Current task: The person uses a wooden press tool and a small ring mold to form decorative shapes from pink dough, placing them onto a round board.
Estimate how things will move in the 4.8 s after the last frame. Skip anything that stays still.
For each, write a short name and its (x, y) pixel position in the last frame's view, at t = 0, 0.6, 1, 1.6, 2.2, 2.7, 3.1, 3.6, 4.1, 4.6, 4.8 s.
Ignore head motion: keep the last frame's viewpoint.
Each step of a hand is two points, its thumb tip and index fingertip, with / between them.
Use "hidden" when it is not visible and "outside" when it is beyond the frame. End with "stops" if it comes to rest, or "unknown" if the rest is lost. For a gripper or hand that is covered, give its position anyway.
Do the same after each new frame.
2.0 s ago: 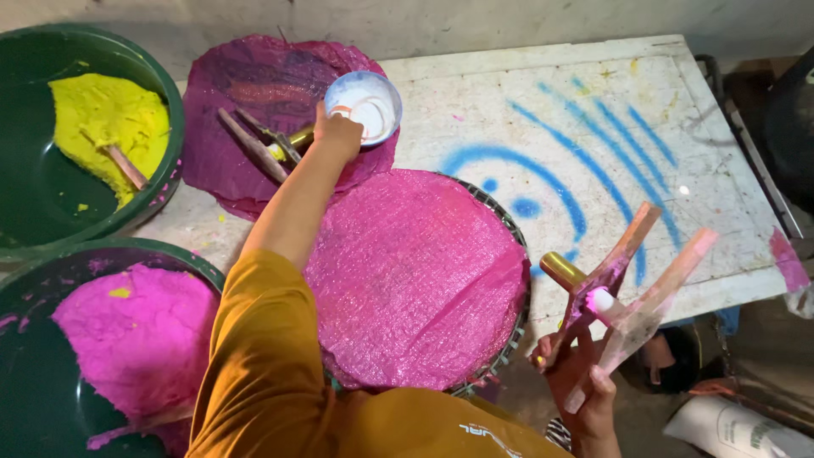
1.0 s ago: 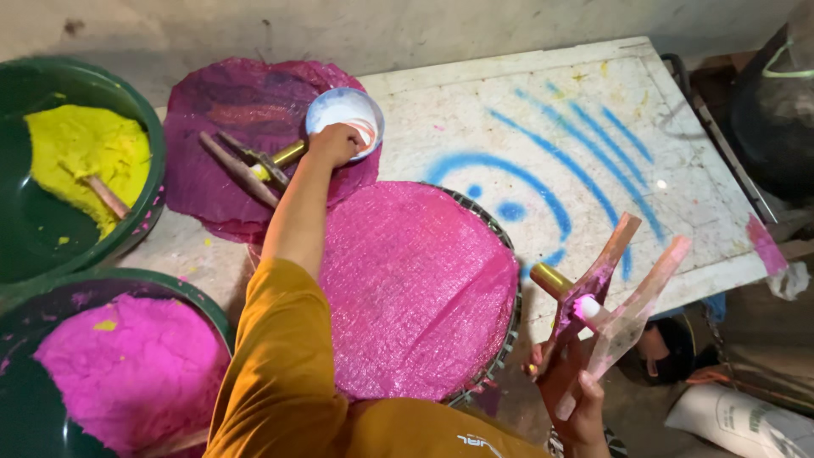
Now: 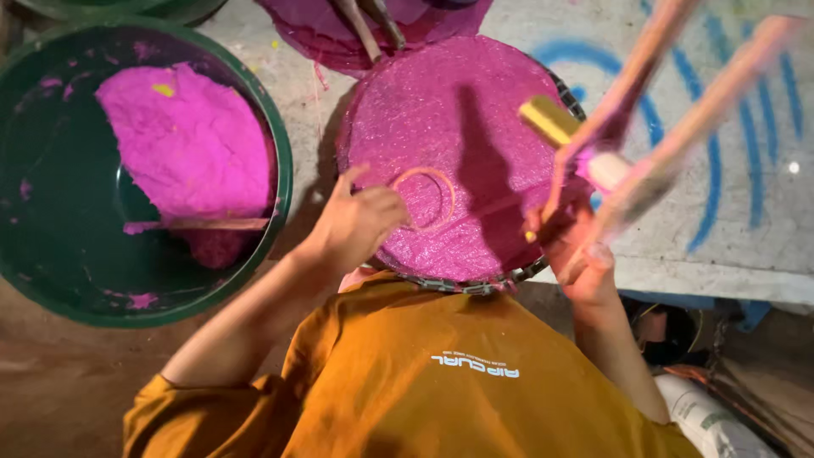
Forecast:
wooden press handle with brass barrel: (582, 146) (445, 214) (396, 208) (395, 180) (489, 165) (595, 166) (555, 159) (398, 145) (408, 134) (394, 145) (418, 133)
wooden press handle with white plunger: (646, 184) (485, 165) (430, 171) (429, 157) (538, 150) (663, 172) (612, 162) (423, 108) (432, 105) (408, 116) (436, 102)
small orange ring mold: (424, 198) (391, 211) (391, 211) (391, 211) (391, 211) (414, 203) (395, 153) stops
left hand: (388, 223)/(404, 221) (309, 98)/(355, 75) (263, 108)/(294, 109) (278, 80)/(310, 89) (405, 161)/(396, 118) (427, 234)/(400, 150) (422, 165)/(375, 89) (246, 45)/(300, 57) (285, 47)/(321, 60) (264, 56)/(299, 70) (301, 51)/(331, 65)
right hand: (593, 250)/(559, 204) (529, 179)/(510, 232) (471, 184)/(464, 216) (463, 174)/(479, 211) (590, 184)/(535, 209) (698, 225)/(579, 227) (652, 204)/(545, 212) (464, 113)/(484, 169) (465, 110)/(502, 155) (444, 123)/(478, 168) (470, 107)/(502, 148)

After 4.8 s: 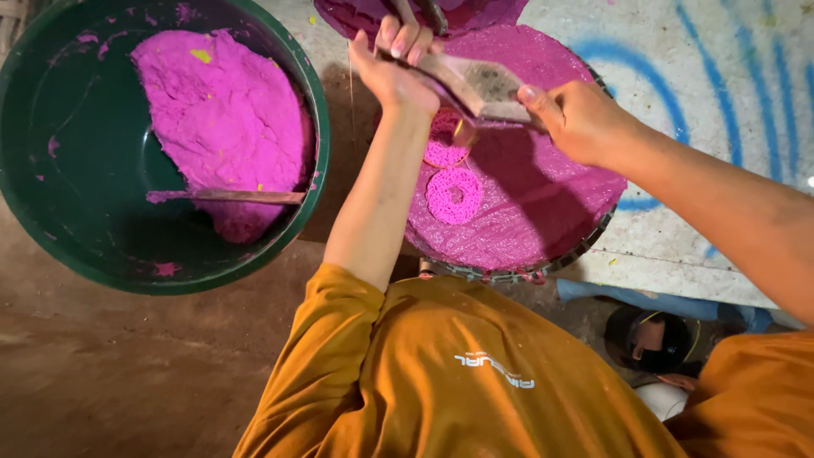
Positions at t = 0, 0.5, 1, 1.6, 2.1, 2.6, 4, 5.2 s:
wooden press handle with brass barrel: (468, 117) (464, 94) (586, 99) (650, 185) (659, 187) (661, 192) (417, 260) (441, 238)
wooden press handle with white plunger: (490, 87) (501, 75) (621, 94) (681, 196) (689, 198) (692, 197) (548, 232) (515, 200)
small orange ring mold: (444, 140) (444, 140) (448, 143) (448, 144) (466, 94) (430, 141) stops
left hand: (359, 24)/(388, 41) (395, 56)/(436, 87) (423, 160)/(450, 95) (430, 177)/(458, 97) (449, 136)/(456, 40) (385, 116)/(381, 93) (404, 282)/(433, 285) (446, 283)/(464, 253)
right hand: (524, 93)/(549, 138) (535, 98)/(535, 128) (641, 150)/(574, 161) (677, 237)/(604, 233) (688, 244)/(612, 232) (682, 255)/(609, 235) (616, 177)/(604, 183) (579, 295)/(575, 286)

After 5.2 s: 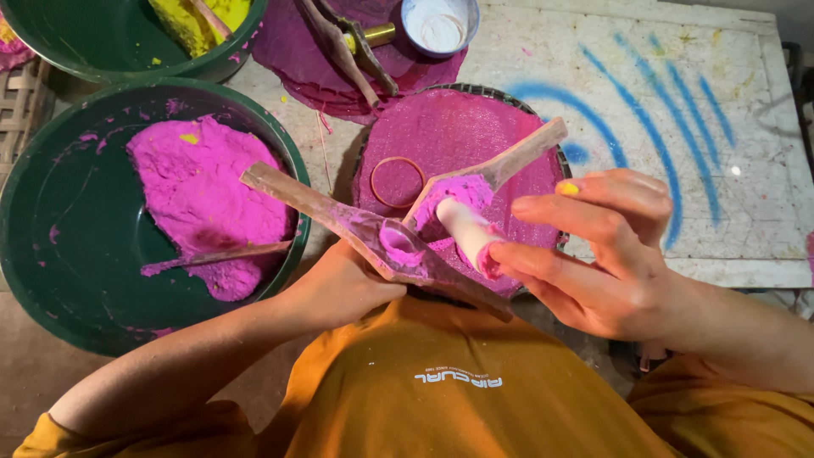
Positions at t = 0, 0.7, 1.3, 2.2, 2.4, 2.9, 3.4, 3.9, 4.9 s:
wooden press handle with brass barrel: (401, 246) (381, 232) (315, 218) (364, 292) (369, 292) (373, 305) (227, 269) (44, 269) (71, 260)
wooden press handle with white plunger: (455, 204) (430, 181) (331, 133) (373, 205) (372, 205) (364, 220) (188, 187) outside (6, 200)
wooden spatula with pink smears: (223, 256) (223, 256) (223, 256) (223, 256) (223, 256) (223, 256) (223, 256) (187, 239) (244, 223)
pink dough rosette: hidden hidden (421, 222) hidden hidden hidden (358, 186) (77, 258) (95, 244)
left hand: (412, 284)/(423, 255) (393, 267)/(401, 249) (354, 230)/(345, 213) (362, 249)/(330, 216) (369, 246)/(335, 215) (372, 257)/(339, 239) (241, 243)/(204, 223) (73, 243)/(4, 228) (94, 242)/(25, 230)
right hand: (509, 261)/(497, 248) (544, 228)/(552, 219) (413, 242)/(423, 193) (452, 214)/(444, 205) (454, 216)/(444, 208) (478, 176)/(464, 162) (392, 187)/(358, 161) (197, 243)/(168, 228) (279, 221)/(244, 220)

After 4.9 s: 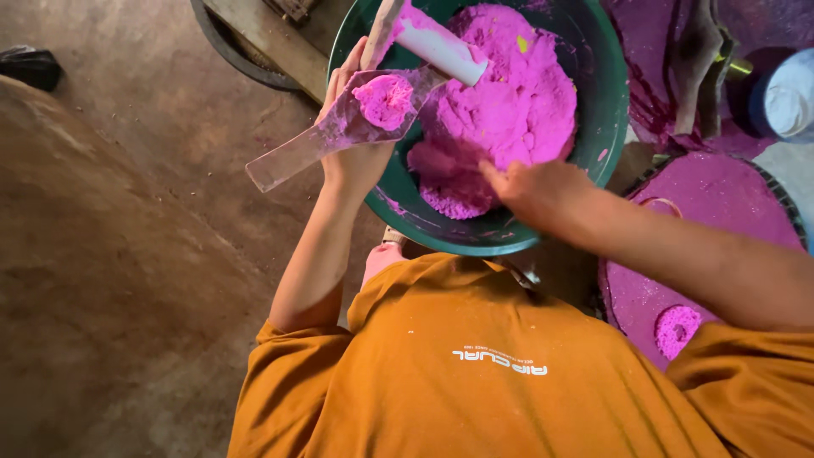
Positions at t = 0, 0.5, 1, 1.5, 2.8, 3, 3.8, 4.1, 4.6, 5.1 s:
wooden press handle with brass barrel: (379, 107) (399, 133) (408, 116) (391, 135) (441, 108) (430, 105) (384, 44) (405, 20) (434, 15) (562, 193)
wooden press handle with white plunger: (388, 23) (436, 50) (453, 41) (433, 80) (506, 49) (490, 46) outside outside outside (741, 168)
wooden spatula with pink smears: (473, 165) (549, 193) (552, 135) (547, 158) (564, 152) (526, 141) (525, 76) (458, 141) (474, 134) (439, 165)
scoop of pink dough: hidden (457, 173) (448, 110) (416, 126) (480, 102) (462, 99) (410, 32) (428, 3) (452, 12) hidden
left hand: (403, 105)/(378, 59) (428, 141)/(423, 90) (448, 124)/(427, 69) (433, 149)/(419, 95) (479, 128)/(483, 46) (456, 125)/(469, 61) (442, 40)/outside (449, 14)/outside (455, 20)/outside (548, 222)/(572, 208)
right hand: (520, 194)/(486, 167) (593, 209)/(561, 191) (586, 156)/(555, 125) (636, 194)/(591, 159) (543, 137)/(546, 123) (572, 150)/(565, 134) (614, 134)/(594, 86) (501, 174)/(498, 122) (504, 162)/(500, 122) (812, 215)/(803, 102)

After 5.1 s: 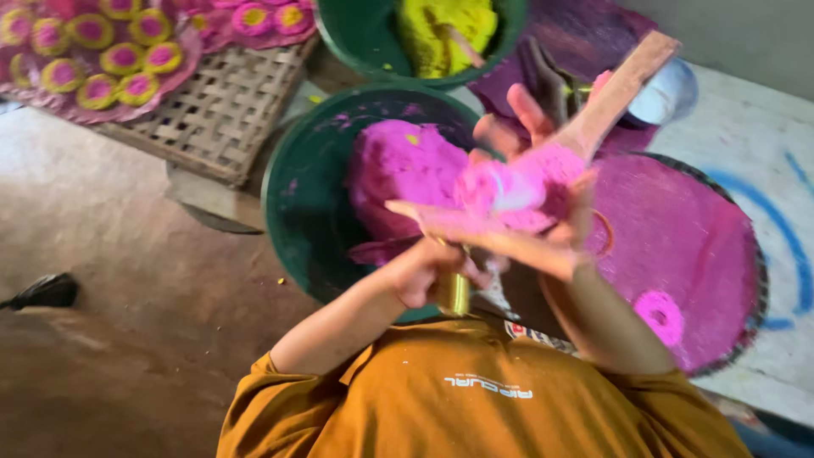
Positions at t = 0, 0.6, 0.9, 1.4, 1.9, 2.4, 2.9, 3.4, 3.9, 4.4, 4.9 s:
wooden press handle with brass barrel: (464, 232) (613, 315) (674, 274) outside (727, 301) (689, 286) (688, 284) (674, 271) (695, 261) (744, 246) (794, 260)
wooden press handle with white plunger: (547, 172) (720, 341) (755, 295) outside outside (746, 264) (737, 266) (713, 258) (752, 255) (807, 255) outside
small orange ring mold: (594, 234) (594, 234) (594, 234) (618, 266) (640, 289) (640, 289) (640, 289) (640, 289) (640, 289) (640, 289) (642, 247)
left hand: (462, 260)/(480, 241) (653, 357)/(654, 331) (697, 308)/(703, 268) (600, 252)/(595, 245) (685, 195)/(735, 193) (618, 189)/(645, 179) (614, 191)/(629, 189) (597, 174)/(616, 177) (616, 160)/(661, 163) (638, 278)/(628, 233) (644, 280)/(637, 206)
right hand: (599, 190)/(566, 110) (704, 360)/(748, 311) (789, 388)/(716, 330) outside outside/(768, 347) (791, 296)/(745, 323) (783, 288)/(776, 346) (748, 286)/(739, 331) (800, 287)/(779, 327) outside/(763, 298) outside/(770, 306)

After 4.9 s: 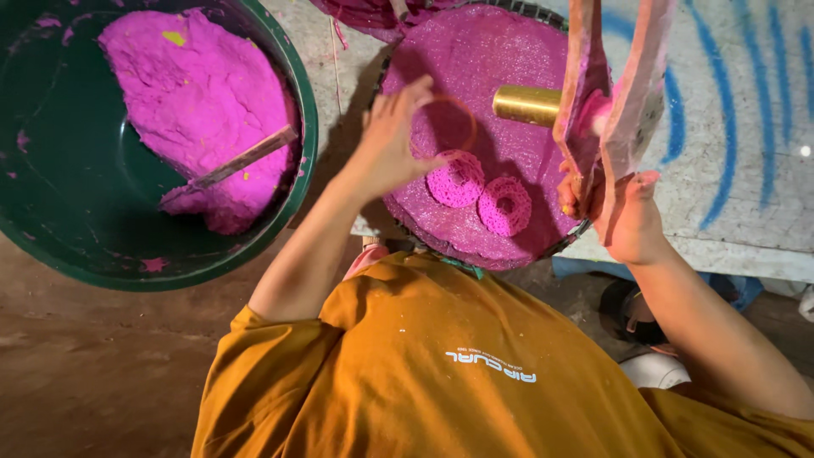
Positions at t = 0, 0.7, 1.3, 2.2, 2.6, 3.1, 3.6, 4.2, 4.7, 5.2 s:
wooden press handle with brass barrel: (572, 112) (435, 114) (436, 91) (446, 87) (491, 57) (610, 116) (661, 182) (400, 231) (259, 442) outside
wooden press handle with white plunger: (636, 117) (466, 75) (460, 60) (481, 62) (527, 49) (644, 121) (695, 187) (450, 233) outside (84, 212)
small orange ring mold: (444, 129) (422, 124) (422, 124) (422, 124) (422, 124) (435, 96) (406, 120) stops
round woven board with pink sheet: (493, 136) (493, 136) (493, 136) (493, 136) (493, 136) (493, 136) (482, 150) (491, 150) stops
left hand: (446, 167)/(424, 79) outside/(337, 10) outside/(344, 7) outside/(428, 8) (398, 116)/(383, 55) (435, 135)/(422, 26) (374, 90)/(374, 73) (449, 239)/(450, 176) (267, 445)/(302, 387) (39, 316)/(67, 274)
right hand: (662, 181)/(566, 168) (505, 89)/(518, 148) (491, 79)/(511, 115) (513, 84)/(508, 114) (555, 94)/(526, 116) (653, 181)/(584, 176) (673, 246)/(612, 215) (537, 303)/(546, 225) outside/(360, 410) (93, 90)/(77, 120)

